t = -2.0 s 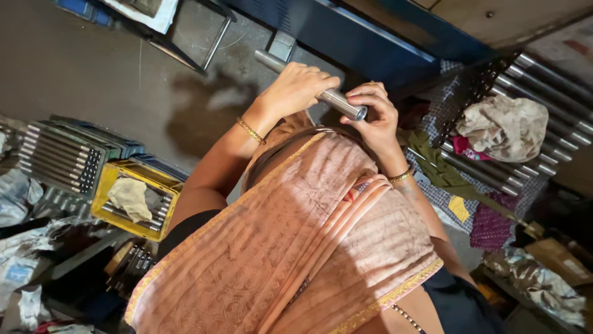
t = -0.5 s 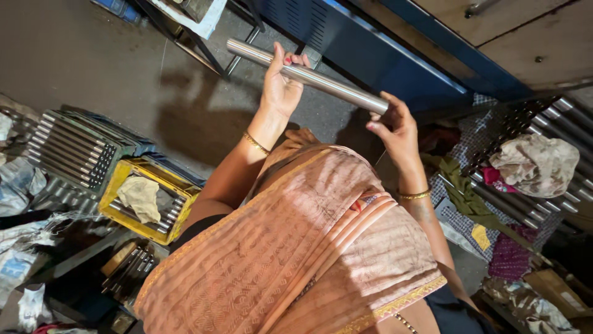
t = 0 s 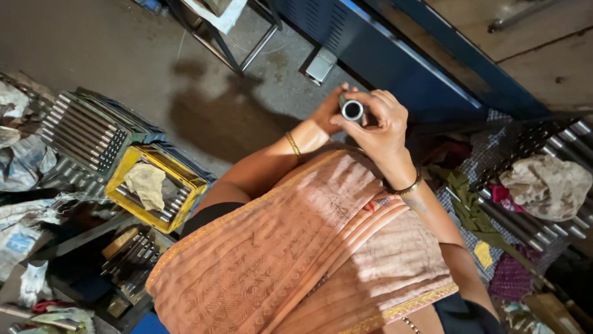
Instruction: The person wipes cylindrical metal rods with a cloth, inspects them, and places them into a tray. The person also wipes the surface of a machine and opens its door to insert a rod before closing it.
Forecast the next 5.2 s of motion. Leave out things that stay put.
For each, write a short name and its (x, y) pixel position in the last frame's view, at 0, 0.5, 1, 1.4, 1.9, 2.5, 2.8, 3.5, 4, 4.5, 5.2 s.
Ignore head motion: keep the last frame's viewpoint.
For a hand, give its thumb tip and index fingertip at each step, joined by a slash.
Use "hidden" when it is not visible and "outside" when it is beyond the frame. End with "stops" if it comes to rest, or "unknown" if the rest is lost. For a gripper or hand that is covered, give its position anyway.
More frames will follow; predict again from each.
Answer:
shiny hollow steel rod: (350, 108) (334, 118) (314, 86) (320, 85) (300, 87) (283, 19) outside outside outside outside outside
left hand: (349, 77)/(360, 91) (342, 87)/(356, 103) (302, 53)/(305, 59) (309, 26)/(300, 28) (224, 10)/(217, 14) (170, 9)/(167, 21) outside outside/(173, 4) (186, 8)/(180, 17) (194, 6)/(188, 13) outside
right hand: (330, 118)/(349, 97) (311, 134)/(328, 109) (362, 129)/(376, 108) (348, 135)/(360, 129) (365, 144)/(364, 132) (335, 49)/(341, 43) outside outside outside outside outside

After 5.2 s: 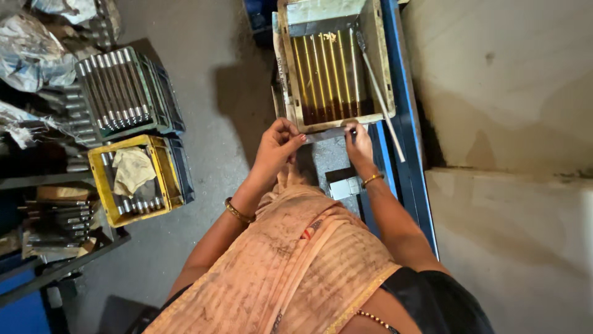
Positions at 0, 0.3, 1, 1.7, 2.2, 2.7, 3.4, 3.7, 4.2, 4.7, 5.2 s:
left hand: (303, 137)/(295, 135) (304, 143)/(295, 142) (297, 210)/(291, 203) (352, 276)/(345, 266) outside outside outside outside outside outside outside
right hand: (347, 129)/(349, 125) (359, 146)/(361, 141) (361, 243)/(365, 241) (374, 293)/(379, 294) outside outside outside outside outside outside outside

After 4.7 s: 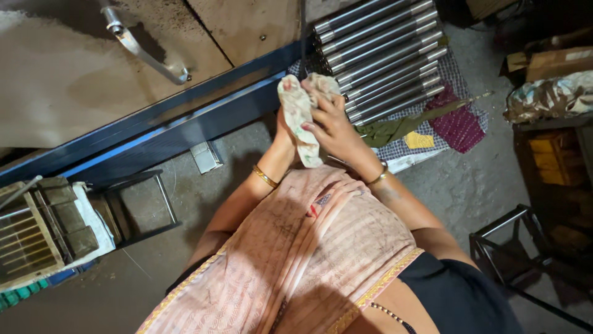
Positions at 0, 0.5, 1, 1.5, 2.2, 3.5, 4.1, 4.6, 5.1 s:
stained off-white rag with pink patch: (305, 109) (325, 108) (379, 103) (325, 94) (336, 106) (333, 99) (359, 92) (394, 111) (422, 104)
left hand: (295, 89)/(311, 80) (306, 95)/(332, 90) (312, 90)/(356, 86) (314, 88)/(336, 77) (348, 105)/(362, 105) (323, 89)/(338, 91) (362, 127)/(359, 107) (308, 93)/(309, 75) (294, 84)/(295, 70)
right hand: (306, 127)/(300, 108) (314, 112)/(315, 91) (416, 76)/(383, 73) (325, 112)/(315, 84) (384, 89)/(335, 83) (324, 125)/(324, 113) (364, 91)/(356, 85) (390, 86)/(398, 75) outside

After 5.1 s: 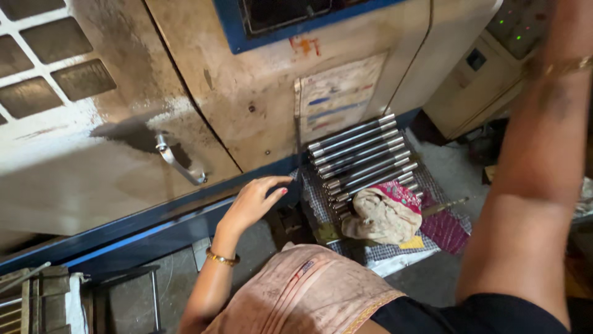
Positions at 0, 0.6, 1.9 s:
left hand: (285, 191)/(288, 180) (365, 76)/(402, 48) (371, 87)/(390, 74)
right hand: (526, 0)/outside (547, 7)/outside outside

